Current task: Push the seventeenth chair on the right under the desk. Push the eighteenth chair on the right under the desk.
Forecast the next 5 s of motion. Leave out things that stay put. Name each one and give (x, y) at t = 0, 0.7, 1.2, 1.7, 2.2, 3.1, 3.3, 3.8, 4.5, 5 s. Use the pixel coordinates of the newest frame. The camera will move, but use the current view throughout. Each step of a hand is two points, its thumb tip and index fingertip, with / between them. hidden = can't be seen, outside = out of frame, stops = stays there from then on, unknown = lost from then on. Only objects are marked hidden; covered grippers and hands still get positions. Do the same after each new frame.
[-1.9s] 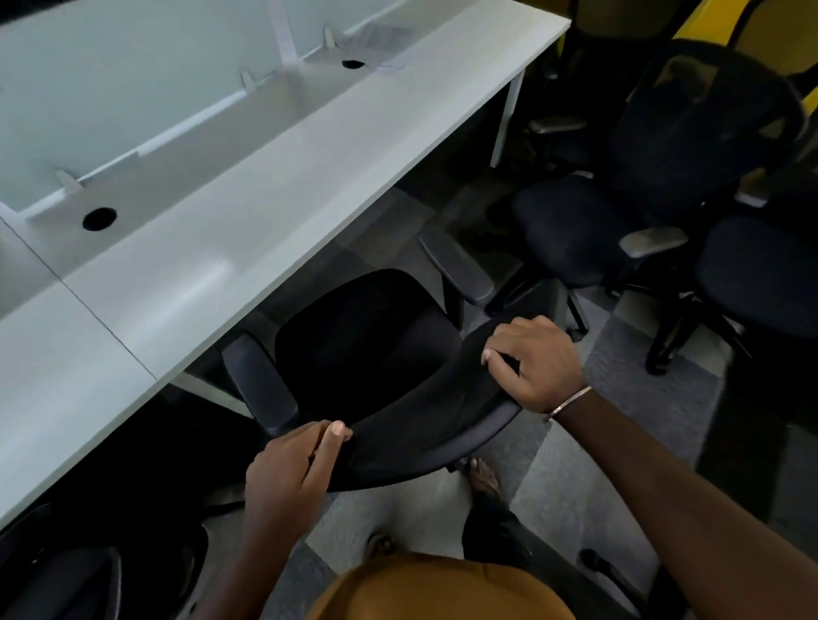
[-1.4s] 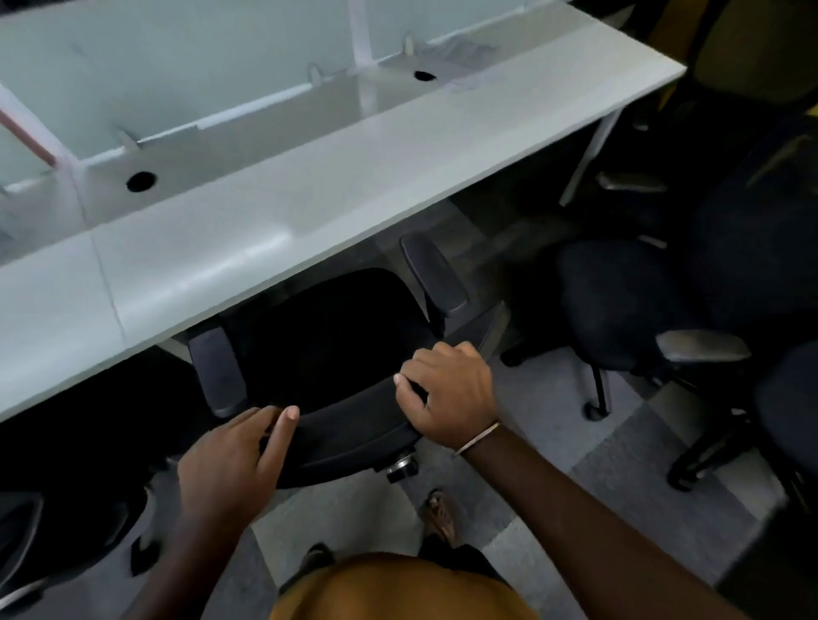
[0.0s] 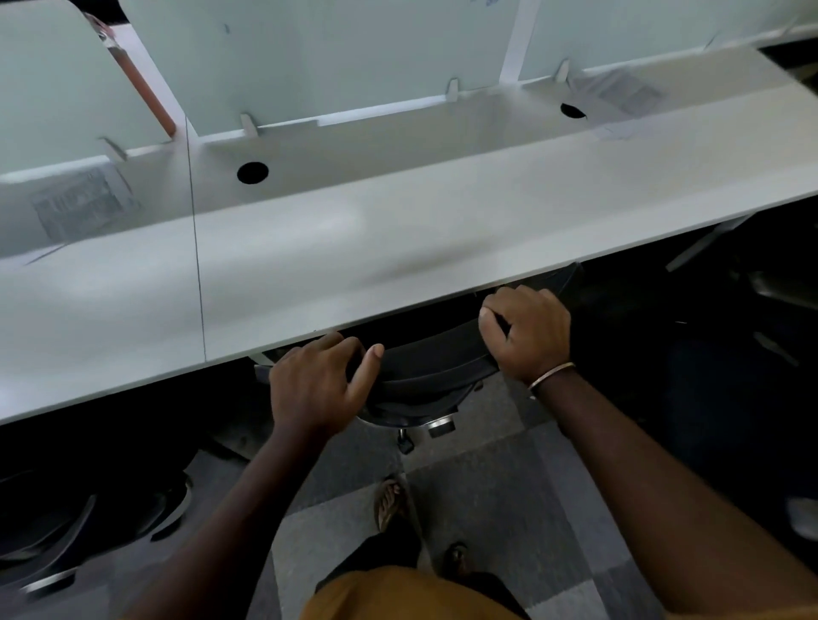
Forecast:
black office chair: (415, 368) (443, 399) (458, 396) (439, 402) (404, 422) (390, 400) (340, 325) stops
left hand: (377, 345)/(348, 369) (410, 419)/(390, 387) (397, 424)/(374, 378) (357, 435)/(354, 417) (312, 463)/(311, 430) (389, 444)/(391, 394) (464, 435)/(471, 425) (682, 532)/(694, 523) (796, 466)/(817, 459) outside
right hand: (487, 311)/(494, 324) (477, 378)/(469, 369) (511, 387)/(512, 336) (511, 383)/(494, 352) (477, 414)/(456, 373) (474, 401)/(473, 340) (514, 441)/(509, 375) (735, 609)/(725, 578) outside outside

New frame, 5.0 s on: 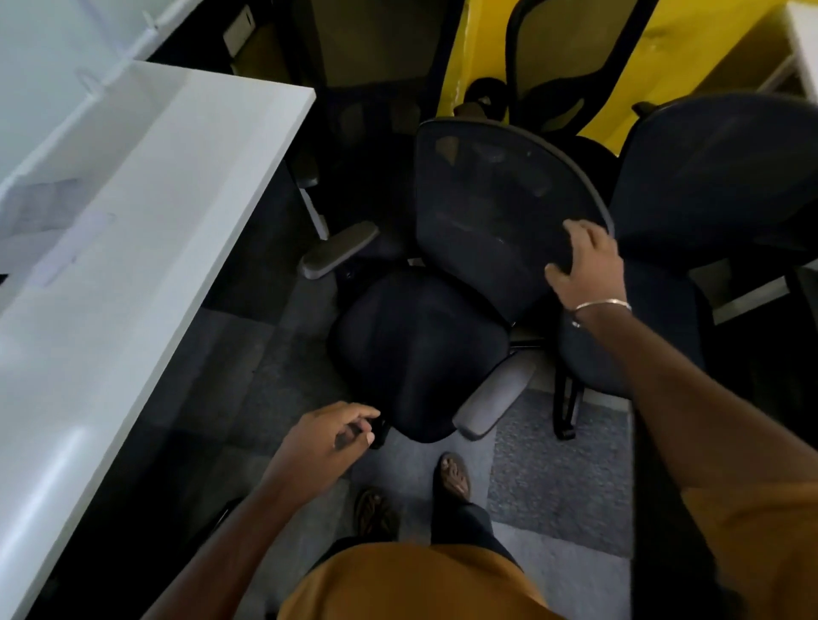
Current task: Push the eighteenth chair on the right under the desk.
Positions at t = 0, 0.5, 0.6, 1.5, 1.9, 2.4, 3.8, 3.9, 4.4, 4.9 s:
black mesh-back office chair: (460, 300) (459, 291) (459, 288) (467, 368) (428, 387) (409, 442) (215, 472) (205, 462) (172, 429) (154, 430)
left hand: (369, 437)/(378, 416) (426, 398)/(432, 377) (427, 403)/(433, 384) (466, 506)/(461, 433) (344, 480)/(353, 467) (341, 586)/(348, 566) (170, 592)/(146, 595) (164, 570)/(140, 573) (120, 518)/(96, 520) (132, 507)/(80, 513)
right hand: (553, 271)/(572, 230) (585, 228)/(597, 228) (584, 233)/(596, 232) (529, 483)/(537, 499) (507, 504)/(494, 448) (517, 560)/(465, 497) (268, 409)/(241, 404) (260, 389)/(232, 388) (221, 347)/(195, 349) (215, 353)/(180, 348)

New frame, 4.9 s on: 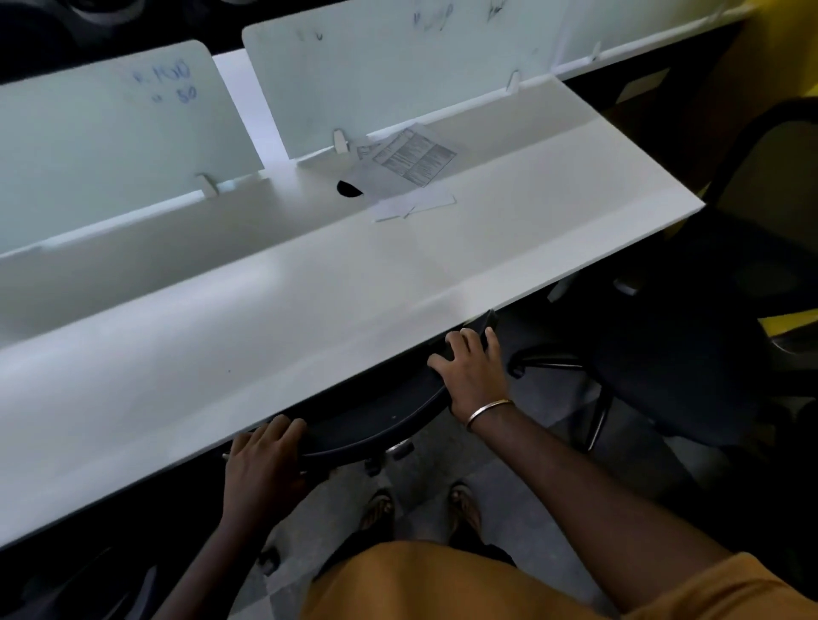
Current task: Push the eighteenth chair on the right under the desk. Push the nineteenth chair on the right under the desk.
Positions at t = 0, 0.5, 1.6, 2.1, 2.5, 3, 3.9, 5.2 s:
black mesh-back office chair: (373, 415) (356, 422) (499, 443) (499, 443) hidden hidden hidden hidden
left hand: (330, 480)/(301, 448) (319, 475)/(309, 439) (676, 608)/(671, 577) outside outside outside outside outside
right hand: (463, 404)/(443, 375) (448, 404)/(455, 336) outside outside outside outside outside outside

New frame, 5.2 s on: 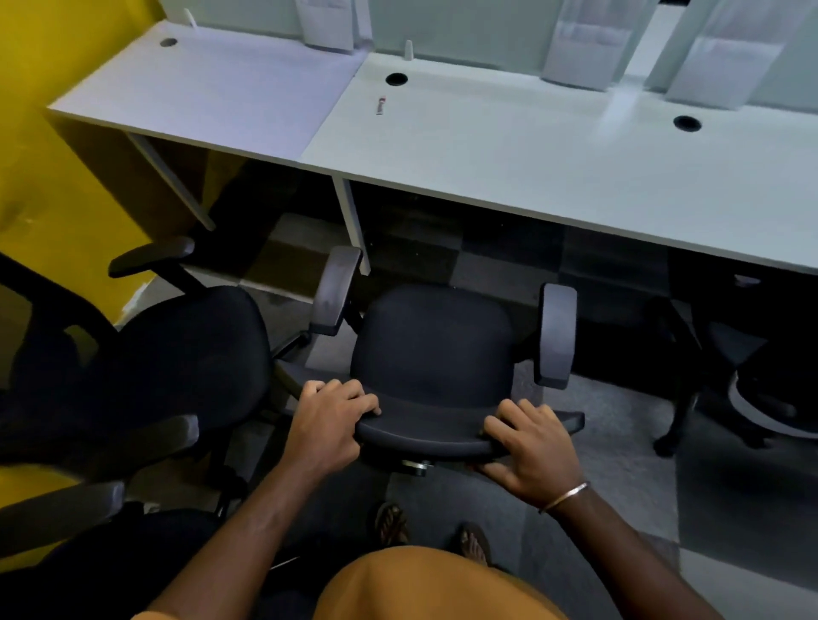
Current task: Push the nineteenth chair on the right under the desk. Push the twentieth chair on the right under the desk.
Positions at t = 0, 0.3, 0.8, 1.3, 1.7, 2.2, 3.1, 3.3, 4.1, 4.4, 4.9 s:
dark office chair with grey armrests: (435, 371) (441, 374) (454, 366) (483, 311) (489, 289) (506, 276) (491, 282) (491, 282) (491, 282) hidden hidden
left hand: (349, 442)/(374, 415) (376, 441)/(396, 413) (434, 426)/(444, 406) (489, 337)/(474, 306) (506, 294)/(479, 271) (530, 271)/(521, 217) (507, 366)/(480, 319) (454, 422)/(422, 389) outside outside outside
right hand: (472, 460)/(493, 440) (496, 455)/(496, 423) (551, 415)/(550, 381) (557, 346)/(569, 298) (560, 312)/(581, 262) (579, 270)/(601, 217) (537, 370)/(540, 312) (511, 409)/(499, 370) outside outside outside

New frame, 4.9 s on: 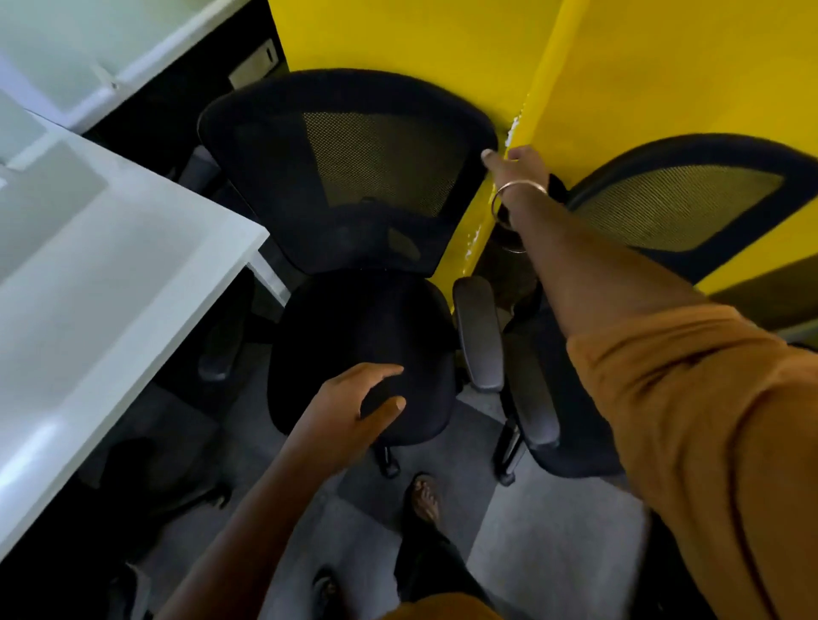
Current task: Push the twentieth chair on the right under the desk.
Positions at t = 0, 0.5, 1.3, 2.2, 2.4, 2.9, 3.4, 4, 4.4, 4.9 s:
black office chair with see-through mesh back: (364, 275) (366, 275) (413, 346) (388, 438) (352, 467) (341, 457) (335, 481) (196, 492) (118, 457) (118, 474)
left hand: (397, 397)/(399, 365) (393, 400)/(392, 371) (455, 466)/(444, 413) (352, 554)/(356, 512) (256, 570)/(259, 536) (240, 551)/(235, 539) outside outside/(128, 599) (48, 553)/(27, 526) (91, 551)/(45, 530)
right hand: (481, 151)/(505, 156) (493, 152)/(509, 144) (510, 442)/(541, 460) (420, 531)/(422, 478) (346, 566)/(331, 513) (476, 476)/(444, 429) (459, 517)/(404, 484) (284, 508)/(256, 467) (177, 408)/(144, 374) (177, 437)/(148, 389)

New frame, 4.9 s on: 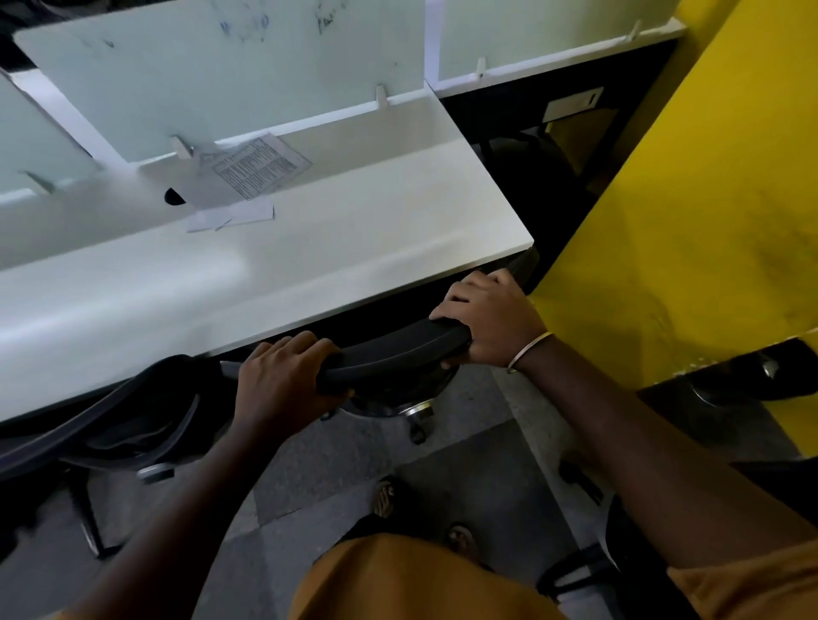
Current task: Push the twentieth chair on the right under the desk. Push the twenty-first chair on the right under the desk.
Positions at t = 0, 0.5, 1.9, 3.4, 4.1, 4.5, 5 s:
black office chair with see-through mesh back: (390, 358) (376, 356) (428, 369) (428, 369) (428, 369) hidden hidden
black office chair with see-through mesh back: (703, 537) (703, 537) (703, 537) outside outside outside outside
left hand: (347, 394)/(332, 359) (352, 383)/(346, 346) (581, 479)/(597, 462) (751, 567)/(710, 543) (645, 526)/(664, 503) (631, 477)/(642, 420) (630, 481)/(634, 428)
right hand: (439, 362)/(436, 315) (386, 369)/(399, 331) (803, 562)/outside outside outside outside outside

